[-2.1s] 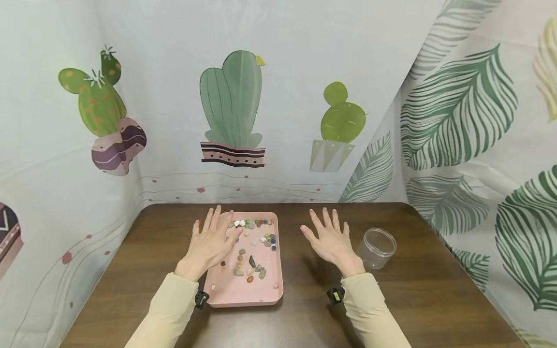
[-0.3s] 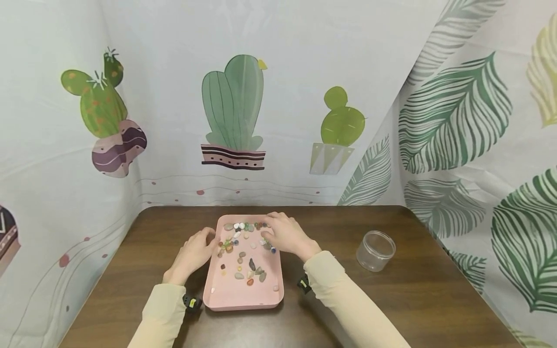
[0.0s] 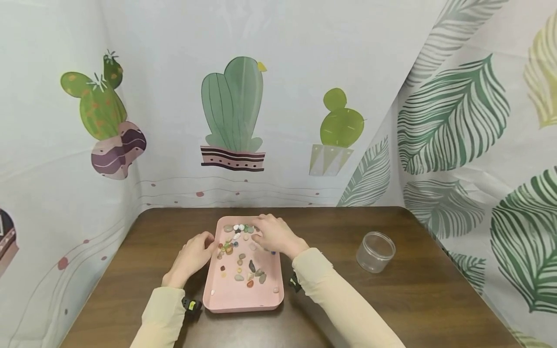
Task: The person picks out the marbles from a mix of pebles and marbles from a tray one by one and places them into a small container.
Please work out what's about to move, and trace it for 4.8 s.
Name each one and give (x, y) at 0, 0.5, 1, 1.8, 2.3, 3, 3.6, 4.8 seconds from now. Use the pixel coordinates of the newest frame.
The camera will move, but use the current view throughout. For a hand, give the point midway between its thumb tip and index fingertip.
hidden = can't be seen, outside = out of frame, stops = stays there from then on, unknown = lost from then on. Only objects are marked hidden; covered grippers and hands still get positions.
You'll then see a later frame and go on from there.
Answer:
clear glass marble: hidden hidden hidden (235, 242) (240, 237) (271, 233) (319, 231) (377, 237)
right hand: (252, 231) (240, 238) (239, 242) (239, 247) (241, 239) (273, 236) (321, 233) (380, 241)

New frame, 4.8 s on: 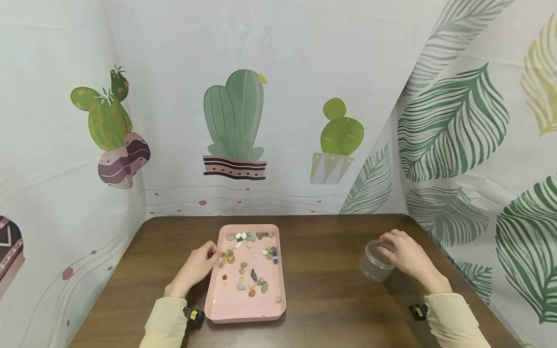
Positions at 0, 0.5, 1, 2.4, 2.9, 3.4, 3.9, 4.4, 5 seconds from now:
right hand: (382, 248) (382, 251) (380, 253) (359, 228) (313, 227) (272, 229) (245, 238) (236, 251) (233, 256)

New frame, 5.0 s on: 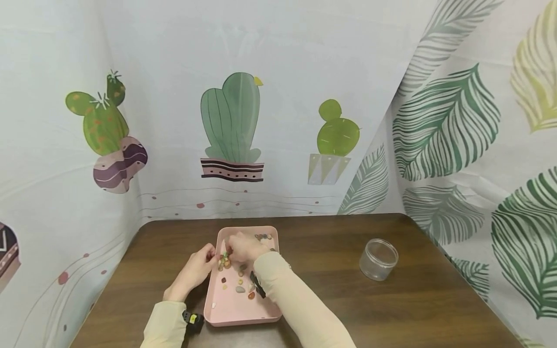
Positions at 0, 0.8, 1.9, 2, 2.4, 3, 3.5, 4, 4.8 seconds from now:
dark translucent marble: (229, 251) (230, 249) (271, 246) (280, 245) (306, 238) (348, 226) (378, 235) (383, 244) (379, 251)
right hand: (232, 258) (232, 253) (274, 250) (283, 248) (309, 241) (350, 229) (381, 237) (386, 246) (383, 253)

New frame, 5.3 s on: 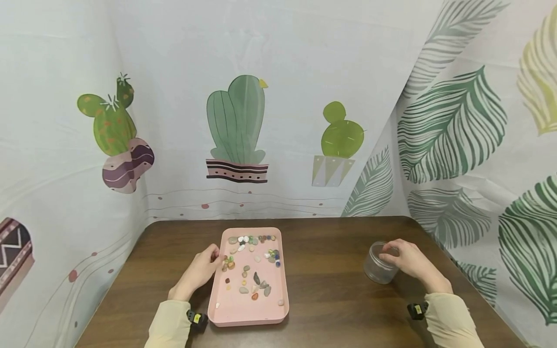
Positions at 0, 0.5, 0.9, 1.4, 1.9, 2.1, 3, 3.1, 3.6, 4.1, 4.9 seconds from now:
green glass marble: (230, 259) (230, 259) (230, 259) (230, 259) (230, 259) (230, 259) (230, 259) (230, 259) (230, 259) (229, 257) (249, 246)
right hand: (385, 256) (387, 246) (368, 235) (326, 231) (288, 243) (274, 246) (239, 249) (235, 251) (234, 260) (233, 258) (250, 250)

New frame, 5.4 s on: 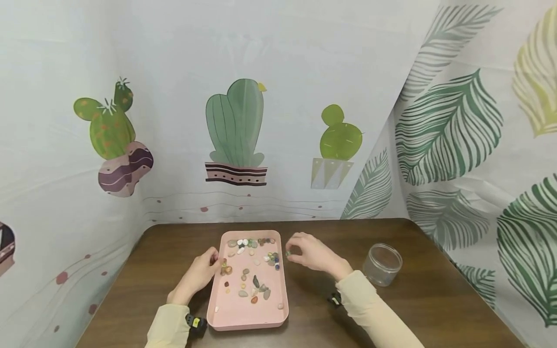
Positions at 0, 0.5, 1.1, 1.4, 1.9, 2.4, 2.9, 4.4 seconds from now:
green glass marble: (288, 254) (328, 250) (378, 244) (383, 250) (386, 252) (385, 256) hidden hidden
right hand: (289, 255) (330, 252) (381, 247) (386, 252) (388, 255) (387, 259) (386, 258) (308, 236)

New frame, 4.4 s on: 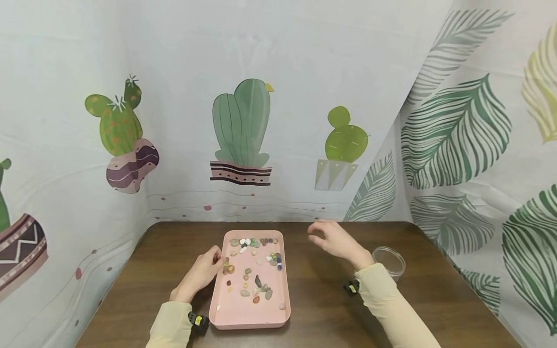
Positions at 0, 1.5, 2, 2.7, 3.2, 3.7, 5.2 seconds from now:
yellow-green glass marble: (273, 254) (271, 254) (274, 251) (296, 251) (325, 247) (365, 242) (385, 260)
right hand: (311, 236) (272, 258) (275, 253) (297, 252) (327, 249) (366, 244) (389, 261)

